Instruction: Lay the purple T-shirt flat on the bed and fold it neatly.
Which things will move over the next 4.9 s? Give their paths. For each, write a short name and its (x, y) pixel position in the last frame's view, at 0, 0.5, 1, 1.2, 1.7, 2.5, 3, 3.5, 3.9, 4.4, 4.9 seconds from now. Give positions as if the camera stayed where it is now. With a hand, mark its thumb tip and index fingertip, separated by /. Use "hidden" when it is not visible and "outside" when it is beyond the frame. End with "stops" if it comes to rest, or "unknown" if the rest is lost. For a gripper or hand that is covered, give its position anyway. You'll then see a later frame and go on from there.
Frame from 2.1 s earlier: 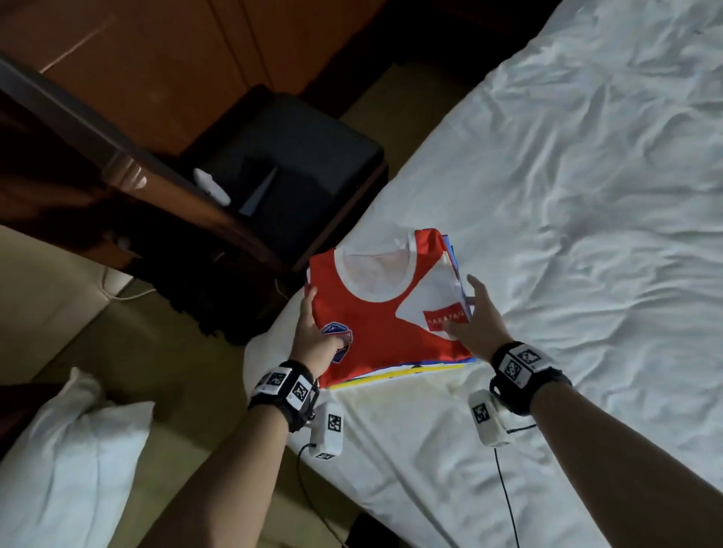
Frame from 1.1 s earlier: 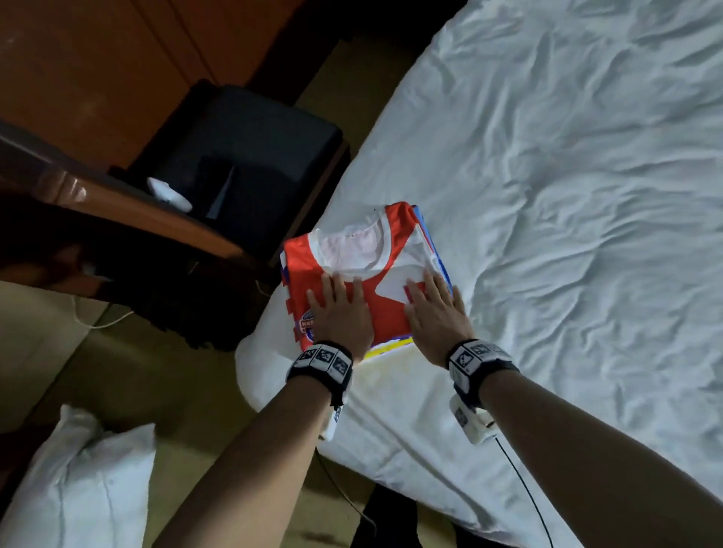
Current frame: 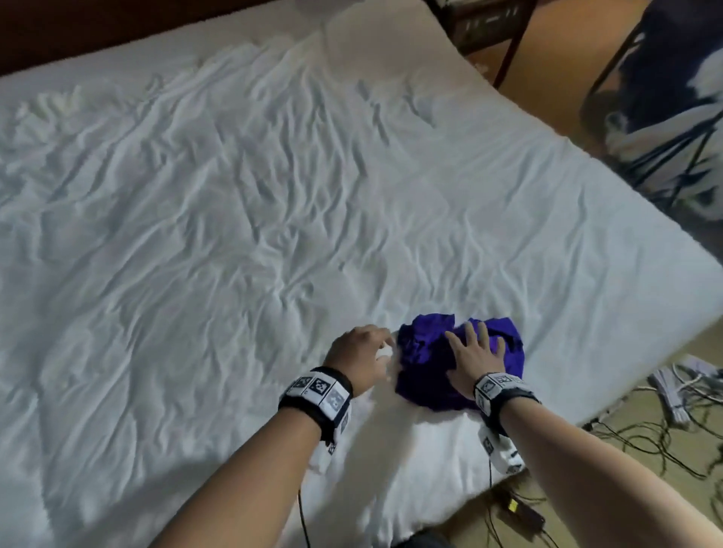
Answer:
purple T-shirt: (454, 362) (448, 290) (77, 270) outside hidden hidden hidden hidden hidden hidden outside
left hand: (385, 358)/(391, 347) (428, 304)/(423, 293) (38, 188)/(50, 230) outside outside outside unknown
right hand: (450, 371)/(448, 337) (445, 228)/(441, 232) (205, 9)/(194, 22) (143, 55)/(130, 39) outside outside (23, 226)/outside outside outside (133, 303)/(138, 305) (130, 240)/(126, 228)

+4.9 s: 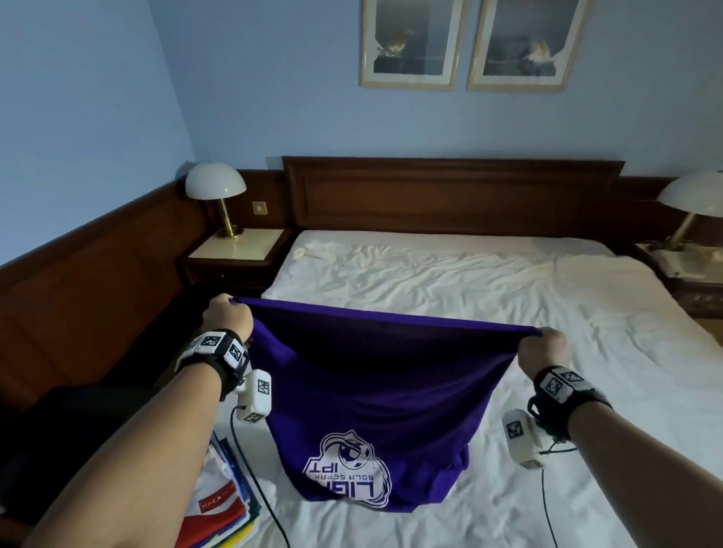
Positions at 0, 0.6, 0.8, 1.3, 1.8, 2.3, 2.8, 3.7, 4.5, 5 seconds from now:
purple T-shirt: (378, 401) (417, 409) (408, 399) (406, 379) (416, 324) (434, 236) (428, 378) (417, 515) (413, 508) (413, 508)
left hand: (230, 308)/(237, 306) (416, 323)/(424, 325) (393, 295)/(406, 295) (274, 282)/(267, 286) (305, 206)/(314, 202) (313, 170)/(322, 156) (296, 405)/(311, 386) outside outside outside
right hand: (528, 348)/(521, 342) (456, 316)/(437, 300) (485, 318)/(482, 325) (589, 303)/(584, 308) (562, 211)/(554, 209) (618, 175)/(608, 145) (611, 423)/(591, 395) outside outside outside

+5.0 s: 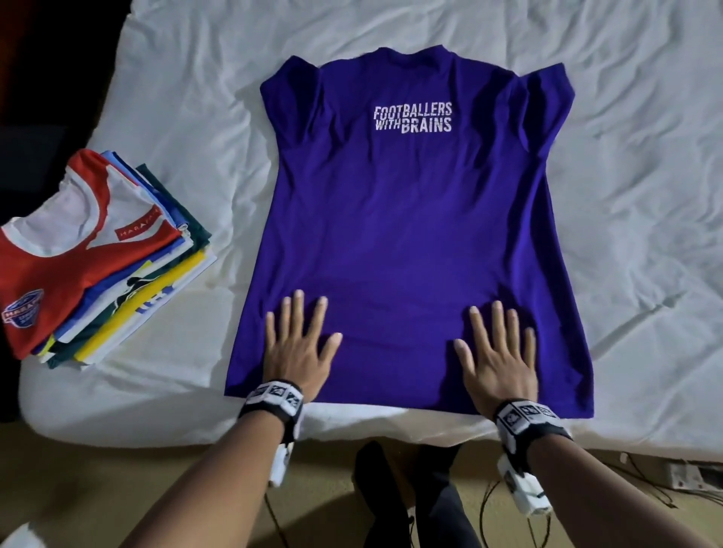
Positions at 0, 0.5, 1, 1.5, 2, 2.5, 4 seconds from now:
purple T-shirt: (410, 237) (410, 237) (410, 237) (410, 237) (410, 237) (389, 198) (405, 171)
left hand: (334, 336)/(319, 301) (372, 279)/(360, 246) (387, 218)/(378, 186) (395, 177)/(385, 148) (472, 153)/(460, 126) stops
right hand: (461, 342)/(478, 311) (439, 281)/(449, 253) (435, 221)/(442, 197) (437, 172)/(449, 150) (556, 98)/(583, 92) (616, 102)/(612, 106) (610, 83)/(608, 105)

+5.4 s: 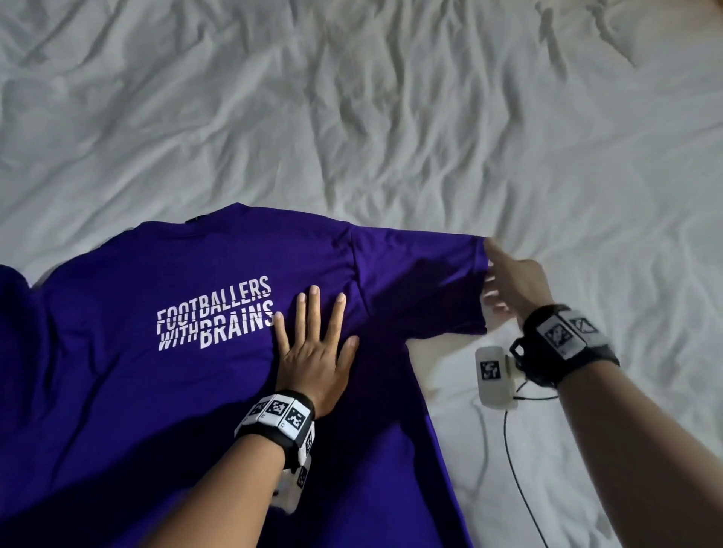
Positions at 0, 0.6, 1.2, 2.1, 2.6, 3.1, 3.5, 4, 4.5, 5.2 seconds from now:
purple T-shirt: (220, 395) (224, 399) (224, 399) (163, 395) (142, 403) (203, 397) (203, 397) (203, 397) (203, 397) (218, 409)
left hand: (349, 337)/(336, 295) (351, 335)/(336, 294) (302, 336)/(300, 305) outside outside (13, 381)/(25, 348) (51, 374)/(48, 329) (72, 366)/(48, 328) (157, 328)/(128, 291) (427, 359)/(390, 356)
right hand: (483, 237)/(477, 278) (444, 273)/(474, 244) (351, 296)/(372, 253) (51, 364)/(88, 317) (43, 368)/(81, 319) (52, 364)/(81, 320) (56, 358)/(75, 317) (173, 356)/(185, 307) (246, 304)/(245, 293) (350, 234)/(352, 224)

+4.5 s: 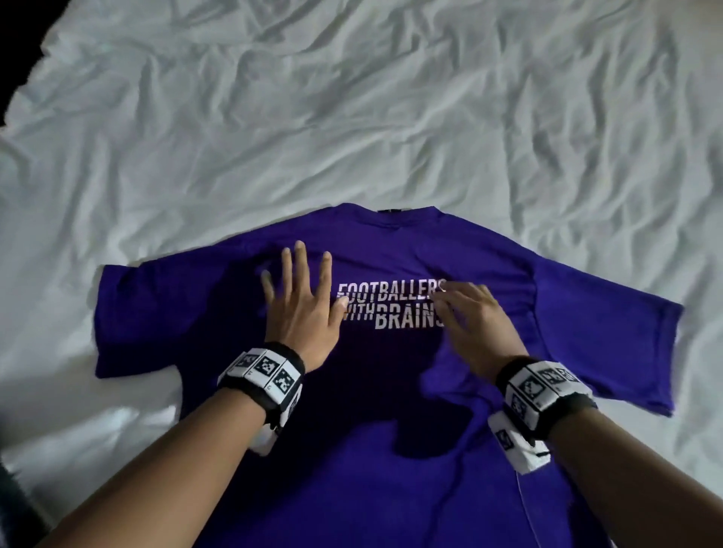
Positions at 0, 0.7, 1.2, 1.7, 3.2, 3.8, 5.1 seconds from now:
purple T-shirt: (384, 390) (391, 394) (385, 423) (343, 453) outside (321, 537) (322, 469)
left hand: (341, 301)/(324, 260) (611, 411)/(561, 395) (544, 385)/(539, 381) (424, 404)/(417, 408) outside outside outside
right hand: (437, 303)/(429, 292) (538, 264)/(536, 253) (528, 236)/(526, 236) (446, 298)/(448, 263) outside outside outside

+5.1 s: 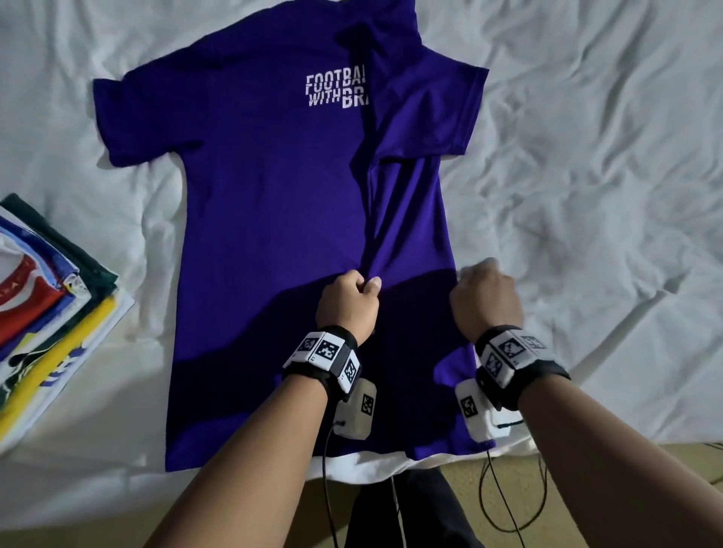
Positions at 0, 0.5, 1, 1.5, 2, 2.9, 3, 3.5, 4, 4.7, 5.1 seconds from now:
purple T-shirt: (311, 226) (319, 221) (319, 221) (319, 221) (323, 176) (361, 185) (364, 190) (349, 224) (346, 226) (356, 234) (356, 236)
left hand: (377, 278)/(366, 297) (398, 273)/(394, 231) (332, 237)/(321, 212) (202, 170)/(181, 179) (208, 170)/(200, 180) (333, 162)/(325, 171) (337, 171)/(327, 174) (290, 311)/(276, 301) (304, 382)/(299, 355) (363, 396)/(358, 393) (303, 370)/(291, 332)
right hand: (473, 277)/(473, 277) (422, 298)/(433, 254) (399, 232)/(412, 198) (259, 120)/(267, 110) (206, 53)/(207, 33) (289, 22)/(295, 22) (294, 33)/(290, 15) (317, 254)/(305, 238) (317, 277)/(328, 238) (355, 294)/(357, 262) (342, 325)/(349, 282)

